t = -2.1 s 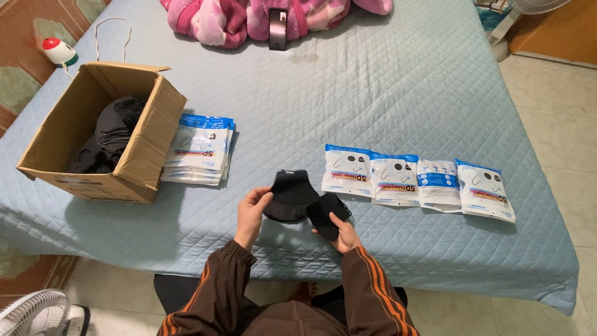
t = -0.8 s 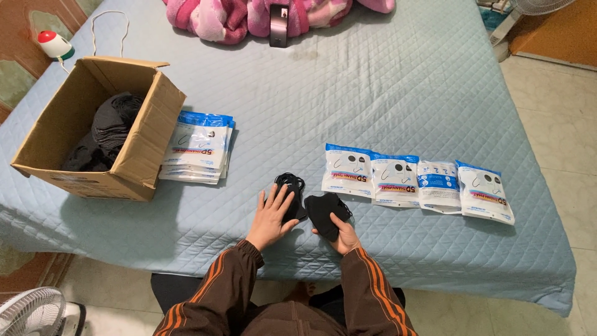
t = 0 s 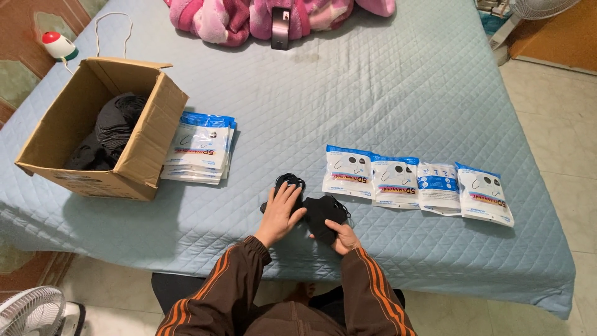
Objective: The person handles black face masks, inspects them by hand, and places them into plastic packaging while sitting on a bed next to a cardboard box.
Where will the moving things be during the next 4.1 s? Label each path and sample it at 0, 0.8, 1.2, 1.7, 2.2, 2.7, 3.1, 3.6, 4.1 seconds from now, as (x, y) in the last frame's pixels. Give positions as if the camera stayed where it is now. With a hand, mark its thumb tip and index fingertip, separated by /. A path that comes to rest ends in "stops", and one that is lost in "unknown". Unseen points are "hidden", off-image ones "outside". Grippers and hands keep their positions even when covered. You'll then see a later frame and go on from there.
stack of black face masks: (325, 216) (322, 214) (335, 207) (330, 210) (329, 211) (323, 215) stops
black face mask: hidden (311, 207) (288, 193) (287, 199) stops
left hand: (305, 208)/(301, 187) (301, 206)/(302, 205) (271, 200)/(270, 191) (269, 207)/(268, 197) (281, 214)/(267, 185) (286, 222)/(272, 185) (286, 223)/(272, 186) (289, 216)/(271, 184) (309, 219)/(302, 197)
right hand: (326, 221)/(319, 211) (327, 219)/(322, 207) (337, 207)/(332, 207) (333, 209)/(329, 207) (332, 210)/(327, 209) (326, 216)/(318, 209) (324, 219)/(318, 209) (328, 214)/(320, 207) (325, 220)/(320, 206)

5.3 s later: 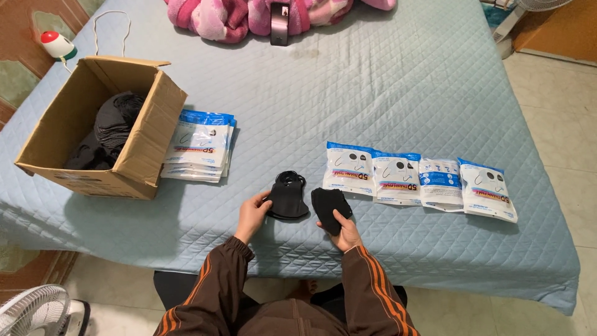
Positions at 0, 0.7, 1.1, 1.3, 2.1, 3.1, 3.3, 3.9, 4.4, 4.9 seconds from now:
stack of black face masks: (330, 208) (327, 210) (326, 211) (321, 212) (317, 214) (321, 213) (319, 214) (318, 215) (319, 216) (323, 214)
black face mask: hidden hidden hidden hidden hidden hidden hidden hidden (311, 206) (301, 195)
left hand: (271, 205)/(271, 194) (278, 206)/(272, 188) (291, 220)/(291, 200) (291, 219)/(292, 198) (291, 219)/(291, 198) (289, 219)/(290, 198) (290, 221)/(290, 197) (302, 213)/(298, 193) (302, 211)/(299, 211) (285, 198)/(288, 187)
right hand: (334, 206)/(327, 208) (332, 209)/(325, 206) (330, 210)/(323, 207) (325, 213)/(318, 205) (319, 216)/(315, 204) (325, 212)/(315, 209) (323, 216)/(315, 207) (318, 220)/(317, 205) (319, 222)/(319, 207) (325, 213)/(319, 205)

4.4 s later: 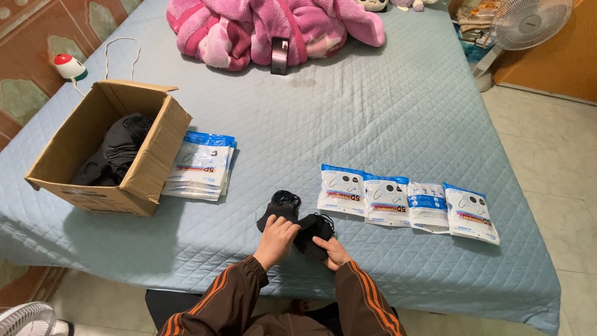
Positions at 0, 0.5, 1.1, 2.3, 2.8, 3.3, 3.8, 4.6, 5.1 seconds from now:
stack of black face masks: (314, 235) (319, 233) (324, 229) (316, 233) (321, 234) (327, 232) (327, 233) (321, 232) (321, 236)
black face mask: (308, 225) (299, 213) (283, 216) (280, 214) (280, 214) hidden hidden hidden hidden
black face mask: hidden hidden hidden hidden hidden (297, 210) (282, 217) stops
left hand: (299, 229)/(296, 229) (282, 216)/(286, 206) (264, 221)/(265, 212) (288, 221)/(285, 202) (298, 234)/(301, 225) (281, 209)/(281, 201) (266, 220)/(265, 206) (295, 227)/(293, 207) (295, 223)/(294, 201)
right hand: (315, 241)/(314, 227) (321, 232)/(315, 224) (329, 231)/(325, 228) (318, 238)/(323, 223) (320, 239)/(318, 230) (324, 236)/(326, 226) (325, 237)/(328, 227) (320, 237)/(323, 228) (323, 238)/(322, 231)

